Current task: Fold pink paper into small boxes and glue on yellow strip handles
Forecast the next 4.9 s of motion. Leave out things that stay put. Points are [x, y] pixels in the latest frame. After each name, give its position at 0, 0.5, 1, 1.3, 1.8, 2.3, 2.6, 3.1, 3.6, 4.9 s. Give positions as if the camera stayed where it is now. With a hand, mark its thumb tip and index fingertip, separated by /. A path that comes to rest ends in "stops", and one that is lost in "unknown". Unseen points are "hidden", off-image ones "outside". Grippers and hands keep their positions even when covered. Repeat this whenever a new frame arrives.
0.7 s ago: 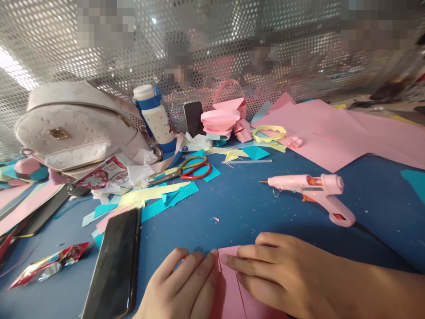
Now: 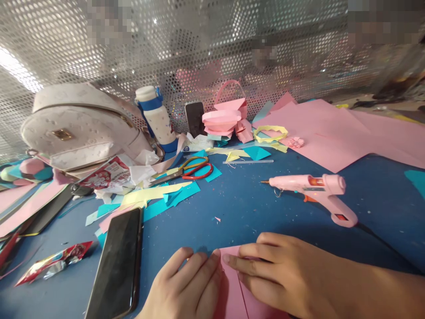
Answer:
pink folded paper box: [239, 300] [240, 299] [243, 302] [243, 303] [246, 298] [258, 289] [258, 289] [259, 294] [258, 291] outside
left hand: [214, 273]/[221, 268] [214, 272]/[221, 274] [214, 284]/[221, 277] [213, 288]/[215, 289] [217, 283]/[230, 268] [227, 305]/[236, 258] [230, 306]/[235, 256] [225, 295]/[235, 256] [225, 294]/[236, 257] [214, 287]/[237, 260]
right hand: [261, 286]/[241, 279] [257, 284]/[249, 281] [254, 277]/[231, 270] [253, 276]/[233, 270] [256, 271]/[269, 256] [260, 247]/[253, 255] [257, 251]/[249, 255] [259, 252]/[248, 259] [256, 251]/[255, 261] [270, 250]/[237, 251]

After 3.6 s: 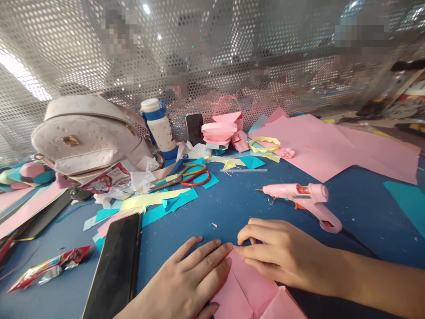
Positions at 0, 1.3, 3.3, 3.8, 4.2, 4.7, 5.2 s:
pink folded paper box: [251, 296] outside outside outside outside outside hidden
left hand: [220, 299]/[231, 262] [209, 290]/[231, 263] unknown
right hand: [250, 255]/[249, 265] [260, 250]/[231, 253] [253, 240]/[242, 254] [247, 271]/[250, 255] [256, 246]/[264, 252] [248, 234]/[242, 230] [248, 263]/[241, 250]

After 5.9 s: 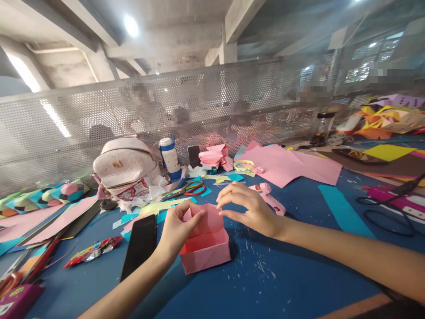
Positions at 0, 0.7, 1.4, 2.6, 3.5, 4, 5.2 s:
left hand: [207, 209]/[203, 217] [209, 212]/[203, 220] [212, 214]/[203, 224] [207, 216]/[210, 213] [209, 219]/[210, 219] [207, 219]/[211, 222] [211, 216]/[207, 221]
right hand: [221, 212]/[219, 210] [216, 218]/[215, 211] [217, 210]/[220, 211] [216, 220]/[219, 223] [213, 222]/[215, 224] [214, 217]/[216, 215] [217, 219]/[210, 213]

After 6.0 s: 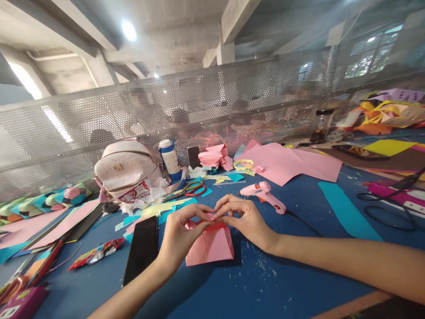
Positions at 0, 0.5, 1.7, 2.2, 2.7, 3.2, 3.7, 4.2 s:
pink folded paper box: [211, 239] [209, 240] [213, 245] [216, 245] [217, 246] [218, 253] [221, 252] [223, 253]
left hand: [211, 220]/[210, 224] [203, 216]/[206, 220] [209, 210]/[206, 216] [211, 215]/[214, 217] [211, 214]/[215, 215] [206, 208]/[204, 227] [211, 216]/[216, 203] [206, 216]/[220, 215]
right hand: [217, 216]/[214, 219] [217, 212]/[214, 211] [218, 210]/[212, 209] [216, 210]/[216, 213] [217, 211]/[214, 214] [212, 217]/[217, 221] [213, 216]/[212, 217] [214, 216]/[215, 222]

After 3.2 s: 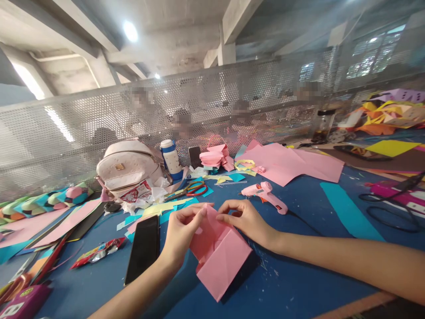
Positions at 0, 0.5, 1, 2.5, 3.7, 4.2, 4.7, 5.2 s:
pink folded paper box: [220, 253] [223, 252] [225, 253] [228, 253] [228, 250] [229, 248] [229, 245] [227, 250]
left hand: [208, 208]/[206, 227] [213, 216]/[218, 203] [209, 216]/[222, 215] [205, 219]/[213, 225] [213, 212]/[209, 214] [212, 209]/[213, 220] [209, 205]/[215, 211] [207, 209]/[208, 222]
right hand: [214, 217]/[219, 221] [215, 215]/[214, 217] [216, 216]/[217, 222] [217, 217]/[220, 222] [218, 210]/[221, 213] [214, 208]/[217, 211] [218, 211]/[212, 213] [205, 210]/[216, 212]

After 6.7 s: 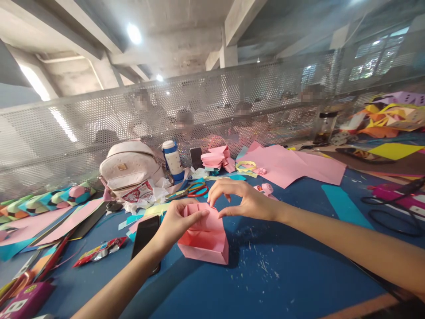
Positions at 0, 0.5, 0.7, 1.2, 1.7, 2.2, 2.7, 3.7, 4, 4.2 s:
pink folded paper box: [204, 236] [206, 245] [206, 245] [206, 246] [206, 244] [205, 243] [204, 233] stops
left hand: [208, 209]/[205, 215] [217, 223]/[211, 227] [217, 224]/[211, 227] [214, 223]/[210, 228] [212, 223]/[211, 225] [211, 217]/[214, 218] [207, 207]/[204, 212] [203, 208]/[206, 204] [203, 207]/[197, 201] [203, 208]/[198, 202]
right hand: [216, 217]/[213, 208] [226, 235]/[225, 224] [226, 235]/[225, 228] [224, 237]/[221, 228] [218, 233]/[217, 221] [215, 219]/[211, 211] [211, 207]/[213, 212] [208, 209]/[208, 206] [212, 206]/[210, 205] [212, 205]/[211, 206]

